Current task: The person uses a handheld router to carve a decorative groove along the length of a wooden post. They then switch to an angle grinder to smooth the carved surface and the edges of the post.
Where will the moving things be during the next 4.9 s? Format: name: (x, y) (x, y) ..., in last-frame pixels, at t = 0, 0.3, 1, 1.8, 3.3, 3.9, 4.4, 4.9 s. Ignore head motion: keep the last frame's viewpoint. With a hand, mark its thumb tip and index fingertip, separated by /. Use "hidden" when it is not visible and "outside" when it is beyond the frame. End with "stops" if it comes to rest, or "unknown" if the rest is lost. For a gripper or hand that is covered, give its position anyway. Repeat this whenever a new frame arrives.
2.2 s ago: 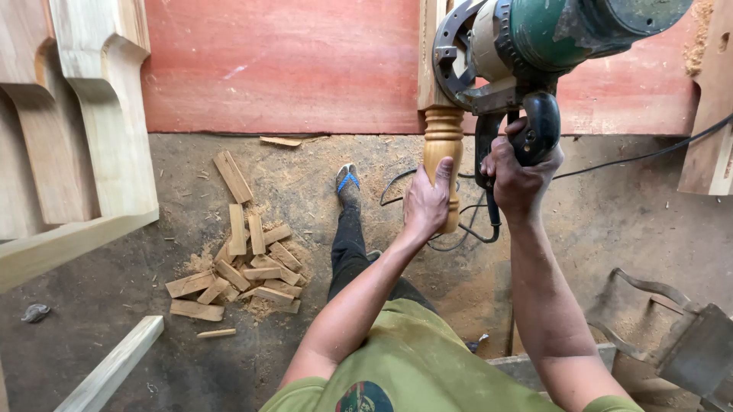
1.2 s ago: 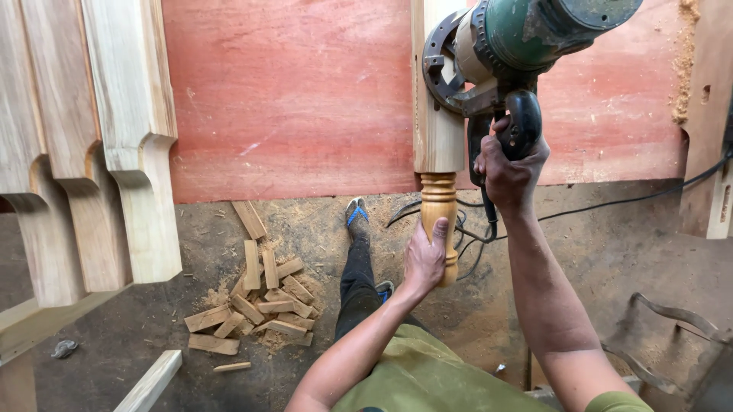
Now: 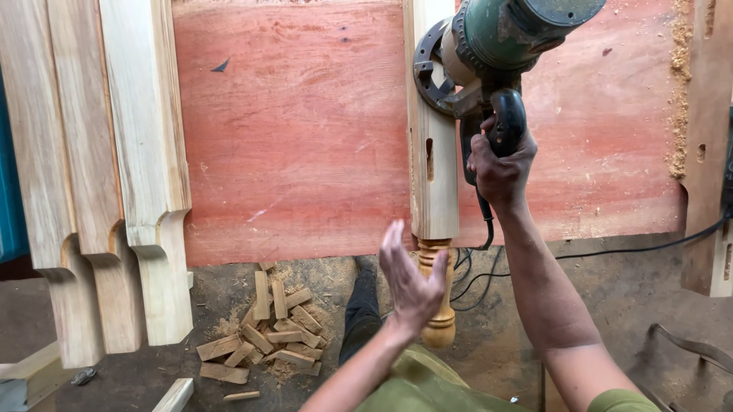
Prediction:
green handheld router: (490, 46) (493, 27) outside outside outside (471, 10) outside outside
wooden post with turned end: (435, 137) (436, 126) (434, 92) (430, 58) (423, 105) (419, 118) (424, 98) (425, 97)
left hand: (445, 253)/(404, 221) (450, 146)/(407, 118) (437, 132)/(409, 106) (437, 128)/(410, 103) (442, 232)/(395, 179) (431, 264)/(382, 222) (449, 158)/(398, 106) (445, 155)/(400, 108)
right hand: (477, 136)/(478, 129) (478, 122)/(480, 115) (476, 80)/(477, 72) (474, 25)/(476, 15) (474, 75)/(480, 60) (469, 81)/(472, 72) (471, 80)/(474, 81) (474, 71)/(476, 66)

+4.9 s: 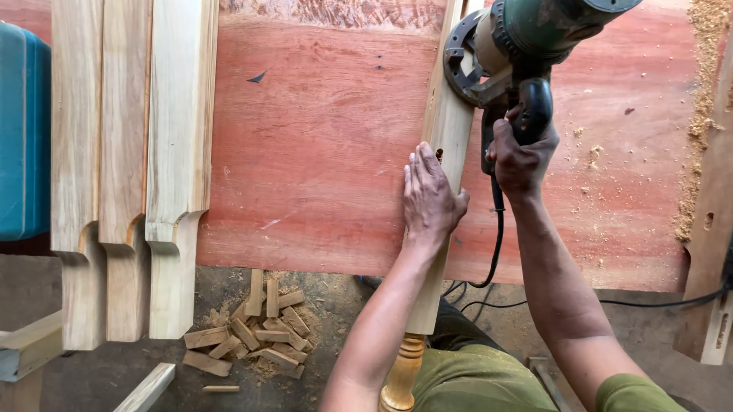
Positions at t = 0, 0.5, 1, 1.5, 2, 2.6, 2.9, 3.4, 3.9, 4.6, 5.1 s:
green handheld router: (518, 34) (517, 33) (513, 49) (516, 54) (513, 50) (500, 40) (499, 34) (497, 22) (500, 9) outside outside
wooden post with turned end: (449, 137) (447, 136) (440, 135) (442, 140) (442, 138) (441, 135) (440, 133) (440, 132) (441, 128) (441, 125) (443, 121)
right hand: (500, 120)/(503, 116) (506, 105)/(512, 100) (513, 105)/(525, 94) (519, 99)/(533, 91) (515, 100)/(528, 87) (496, 85)/(509, 78) (496, 80)/(507, 68) (494, 68)/(504, 60) (496, 55)/(505, 47) (501, 34)/(508, 22) (503, 12)/outside

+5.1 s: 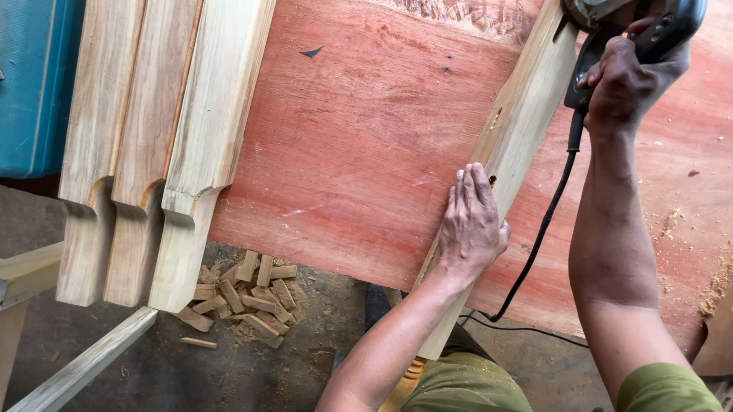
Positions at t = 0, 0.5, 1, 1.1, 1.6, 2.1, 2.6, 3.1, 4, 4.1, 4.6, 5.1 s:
green handheld router: (636, 9) outside outside outside outside (724, 307) (708, 352) outside outside outside outside outside
wooden post with turned end: (510, 149) (512, 142) (514, 140) (516, 139) (517, 154) (486, 183) (479, 193) (508, 199) (499, 145) (496, 149) (497, 161) (498, 161)
left hand: (503, 225)/(477, 165) (504, 225)/(478, 165) (503, 224)/(477, 164) (505, 223)/(478, 164) (512, 217)/(481, 170) (440, 371)/(387, 337) (431, 389)/(410, 359) (467, 371)/(447, 346) (454, 348)/(430, 334) (453, 348)/(429, 333) (453, 351)/(430, 333) (454, 351)/(425, 329)
right hand: (613, 45)/(631, 34) (628, 24)/(645, 15) (639, 2)/outside outside (699, 171)/(718, 174) (677, 379)/(689, 361) (653, 410)/(666, 399) (653, 339)/(668, 336) (615, 97)/(634, 67) (608, 90)/(623, 71) (594, 95)/(609, 87) (587, 94)/(597, 99)

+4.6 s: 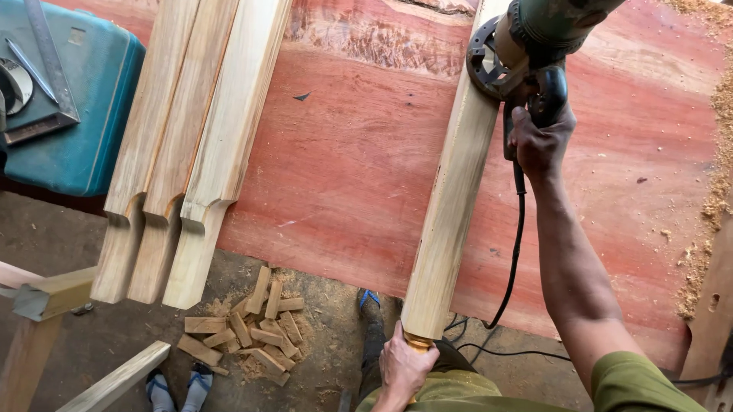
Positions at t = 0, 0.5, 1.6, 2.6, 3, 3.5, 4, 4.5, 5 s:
green handheld router: (535, 32) (531, 33) (527, 64) (514, 135) (506, 177) (491, 225) (476, 280) (463, 328) (461, 354)
wooden post with turned end: (460, 172) (461, 171) (458, 179) (452, 210) (450, 232) (442, 258) (424, 306) (419, 319) (406, 327)
left hand: (433, 346)/(412, 332) (433, 346)/(408, 329) (431, 348)/(409, 333) (439, 350)/(413, 336) (422, 360)/(419, 340) (413, 340)/(417, 333) (413, 380)/(417, 356) (407, 370)/(412, 355) (403, 374)/(409, 355)
right hand: (518, 108)/(527, 101) (514, 108)/(521, 111) (516, 138)/(522, 138) (495, 183)/(503, 184) (483, 231)/(489, 233) (471, 282)/(474, 280) (461, 327)/(464, 326) (448, 371)/(450, 372) (442, 399)/(445, 398)

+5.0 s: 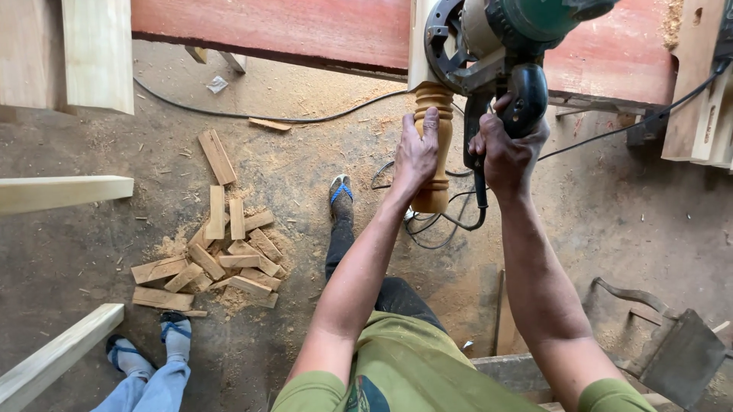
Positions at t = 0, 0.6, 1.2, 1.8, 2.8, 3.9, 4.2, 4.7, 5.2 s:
green handheld router: (507, 25) (515, 59) (517, 68) (519, 37) outside outside outside outside outside
wooden post with turned end: (424, 57) (419, 68) (418, 70) (421, 49) (430, 18) outside outside outside outside
left hand: (433, 106)/(426, 119) (430, 107)/(423, 119) (427, 115)/(421, 120) (426, 116)/(421, 121) (427, 111)/(418, 118) (433, 95)/(426, 113) (433, 89)/(425, 105) (438, 83)/(432, 99) (436, 90)/(416, 99)
right hand: (486, 113)/(491, 107) (483, 154)/(487, 149) (481, 164)/(486, 160) (488, 137)/(492, 133) (492, 78)/(498, 72) (498, 8)/outside outside outside outside

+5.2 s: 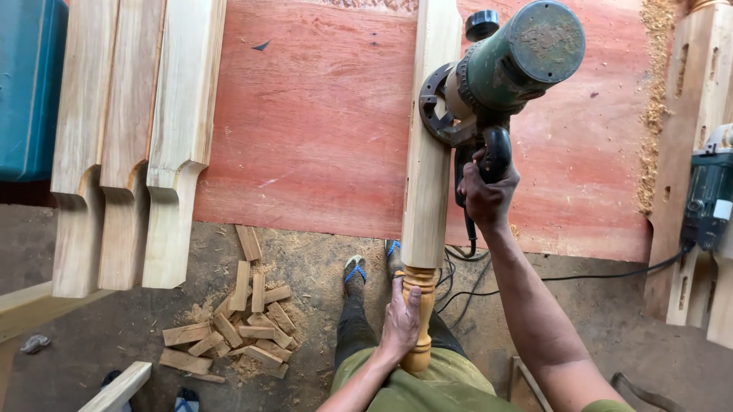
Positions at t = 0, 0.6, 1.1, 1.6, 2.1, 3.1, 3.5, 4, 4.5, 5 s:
green handheld router: (487, 80) (489, 40) (488, 23) (489, 3) outside outside outside outside outside outside
wooden post with turned end: (429, 149) (429, 142) (428, 133) (431, 124) (430, 123) (429, 121) (429, 121) (428, 121) (428, 120) (434, 117)
left hand: (416, 289)/(406, 270) (416, 287)/(413, 278) (414, 284)/(414, 278) (413, 282)/(413, 278) (413, 281)/(414, 277) (411, 281)/(413, 274) (412, 280)/(413, 274) (411, 281)/(412, 274) (412, 281)/(415, 276) (426, 292)/(420, 283)
right hand: (470, 163)/(475, 161) (475, 125)/(478, 123) (476, 103)/(481, 100) (480, 84)/(486, 79) (485, 74)/(492, 67) (497, 69)/(502, 55) (487, 63)/(493, 50) (478, 50)/(484, 41) (479, 41)/(482, 32) (501, 24)/(506, 15)

